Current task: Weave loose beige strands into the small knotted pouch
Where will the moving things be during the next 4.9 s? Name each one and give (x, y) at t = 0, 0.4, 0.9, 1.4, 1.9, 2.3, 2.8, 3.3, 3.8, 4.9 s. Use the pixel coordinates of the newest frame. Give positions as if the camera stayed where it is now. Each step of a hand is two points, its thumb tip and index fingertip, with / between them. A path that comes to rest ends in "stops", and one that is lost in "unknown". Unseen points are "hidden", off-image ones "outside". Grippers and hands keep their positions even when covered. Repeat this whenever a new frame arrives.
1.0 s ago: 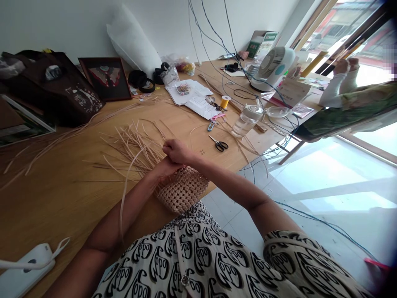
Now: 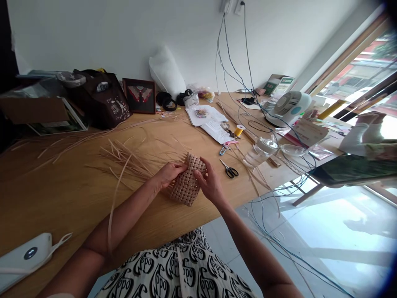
small beige knotted pouch with loose strands: (187, 180) (191, 186) (198, 190) (198, 183) (198, 193) (203, 196) (194, 206) (196, 209) (195, 210) (191, 198)
left hand: (190, 164)/(190, 169) (190, 164)/(190, 169) (195, 168)/(187, 177) (191, 167)/(193, 166) (156, 146)/(162, 146) (123, 136)/(129, 141) (197, 183)/(191, 189) (201, 188)/(200, 184) (203, 186)/(201, 188) (194, 174)/(193, 177)

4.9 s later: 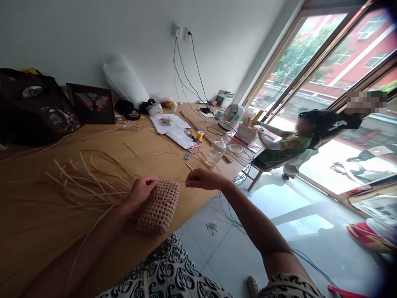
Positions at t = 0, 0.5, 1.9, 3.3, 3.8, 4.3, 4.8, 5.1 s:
small beige knotted pouch with loose strands: (159, 207) (143, 193) (150, 207) (156, 201) (154, 196) (157, 197) (159, 199) (156, 204)
left hand: (160, 181)/(160, 184) (140, 171)/(140, 172) (158, 181)/(157, 185) (157, 176)/(155, 177) (152, 172)/(150, 175) (155, 176)/(155, 177) (159, 179)/(160, 179) (158, 179)/(157, 181)
right hand: (186, 186)/(189, 189) (206, 233)/(204, 242) (159, 181)/(165, 181) (154, 169)/(151, 167) (171, 181)/(173, 180) (166, 178)/(165, 182) (149, 169)/(150, 171) (156, 168)/(155, 165)

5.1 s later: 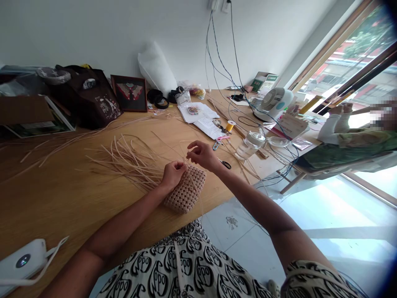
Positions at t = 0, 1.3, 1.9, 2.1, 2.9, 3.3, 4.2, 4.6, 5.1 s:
small beige knotted pouch with loose strands: (185, 189) (187, 197) (188, 196) (184, 189) (180, 190) (177, 189) (182, 192) stops
left hand: (188, 166)/(187, 168) (196, 174)/(194, 174) (196, 173)/(193, 174) (191, 166)/(187, 167) (187, 165)/(187, 167) (186, 164)/(187, 165) (192, 168)/(191, 170) stops
right hand: (187, 155)/(186, 152) (190, 162)/(195, 164) (183, 161)/(187, 164) (192, 162)/(197, 169) (205, 183)/(206, 181) (187, 186)/(190, 189) (205, 147)/(202, 147) (199, 177)/(198, 178) (188, 167)/(188, 169)

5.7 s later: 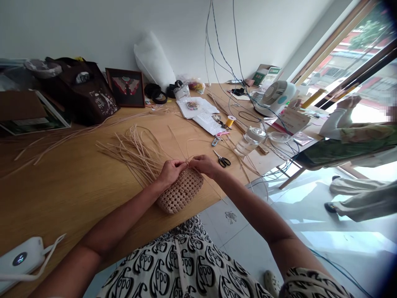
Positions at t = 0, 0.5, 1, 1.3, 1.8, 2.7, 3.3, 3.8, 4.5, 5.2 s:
left hand: (189, 165)/(189, 166) (188, 165)/(189, 167) (188, 169)/(189, 170) (189, 170)/(188, 171) (183, 164)/(183, 167) (185, 161)/(183, 168) (185, 160)/(184, 168) (191, 167)/(189, 171) (191, 168)/(190, 171) (179, 154)/(178, 164)
right hand: (189, 164)/(193, 167) (186, 160)/(186, 160) (174, 140)/(175, 144) (173, 122)/(170, 117) (186, 166)/(183, 167) (183, 185)/(183, 187) (209, 159)/(208, 161) (180, 155)/(183, 159) (172, 152)/(173, 156) (185, 163)/(187, 167)

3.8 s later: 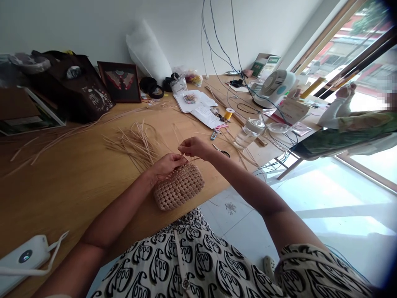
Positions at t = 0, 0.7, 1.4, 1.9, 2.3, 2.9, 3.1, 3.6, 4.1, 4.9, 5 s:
small beige knotted pouch with loose strands: (179, 186) (179, 186) (175, 180) (171, 181) (168, 183) (165, 204) (165, 205) (167, 205) (172, 214) (177, 219) (180, 222)
left hand: (190, 161)/(188, 164) (190, 161)/(189, 164) (177, 148)/(177, 158) (180, 155)/(176, 161) (180, 160)/(177, 165) (169, 175)/(169, 181) (168, 180)/(169, 185) (166, 177)/(170, 184) (173, 193)/(170, 202) (179, 202)/(177, 200) (181, 205)/(179, 204)
right hand: (178, 149)/(181, 153) (171, 147)/(171, 150) (184, 157)/(186, 162) (191, 165)/(189, 166) (186, 172)/(184, 166) (177, 193)/(177, 177) (178, 197)/(176, 179) (186, 182)/(180, 176) (178, 183)/(181, 189) (147, 195)/(149, 196) (145, 197)/(149, 198)

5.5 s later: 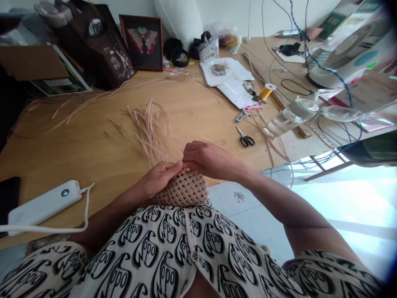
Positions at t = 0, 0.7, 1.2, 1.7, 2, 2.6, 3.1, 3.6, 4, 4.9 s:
small beige knotted pouch with loose strands: (182, 188) (175, 185) (180, 152) (189, 141) (186, 140) (193, 135) (189, 137) (187, 139) stops
left hand: (183, 164)/(183, 180) (177, 162)/(175, 178) (179, 132)/(183, 136) (181, 139)/(185, 139) (178, 131)/(185, 130) (148, 97)/(154, 106) (180, 120)/(178, 135) (184, 118)/(184, 122) (183, 118)/(184, 123) (186, 124)/(187, 123)
right hand: (185, 161)/(189, 167) (206, 138)/(202, 140) (196, 143)/(197, 123) (202, 120)/(202, 114) (201, 119)/(200, 115) (208, 119)/(207, 112) (202, 127)/(203, 113) (203, 127)/(203, 116) (207, 111)/(202, 106) (207, 115)/(202, 123)

